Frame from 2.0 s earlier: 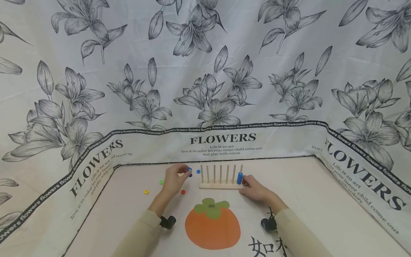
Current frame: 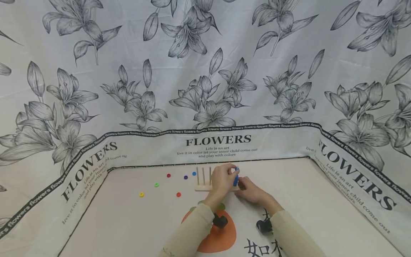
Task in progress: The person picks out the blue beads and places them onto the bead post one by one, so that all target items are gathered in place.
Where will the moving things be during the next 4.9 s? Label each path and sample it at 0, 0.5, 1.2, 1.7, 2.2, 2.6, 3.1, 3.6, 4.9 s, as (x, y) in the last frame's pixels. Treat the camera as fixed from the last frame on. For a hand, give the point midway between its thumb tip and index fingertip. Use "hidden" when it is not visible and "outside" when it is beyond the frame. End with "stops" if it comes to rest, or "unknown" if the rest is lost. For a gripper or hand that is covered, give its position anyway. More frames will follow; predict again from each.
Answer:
blue bead: (194, 173) (194, 173) (194, 173) (194, 173) (194, 173) (194, 173) (193, 174) (193, 170) (192, 165)
left hand: (244, 167) (243, 171) (224, 174) (199, 172) (197, 173) (200, 172) (201, 174) (200, 170) (199, 164)

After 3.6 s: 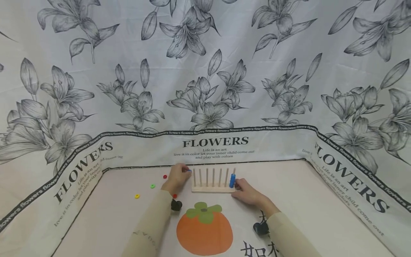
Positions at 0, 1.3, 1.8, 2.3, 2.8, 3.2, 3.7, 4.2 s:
blue bead: (190, 171) (189, 166) (207, 169) (224, 170) (233, 169) (234, 168) (234, 170) (234, 173)
left hand: (197, 171) (196, 165) (214, 168) (231, 170) (240, 167) (241, 166) (241, 169) (237, 173)

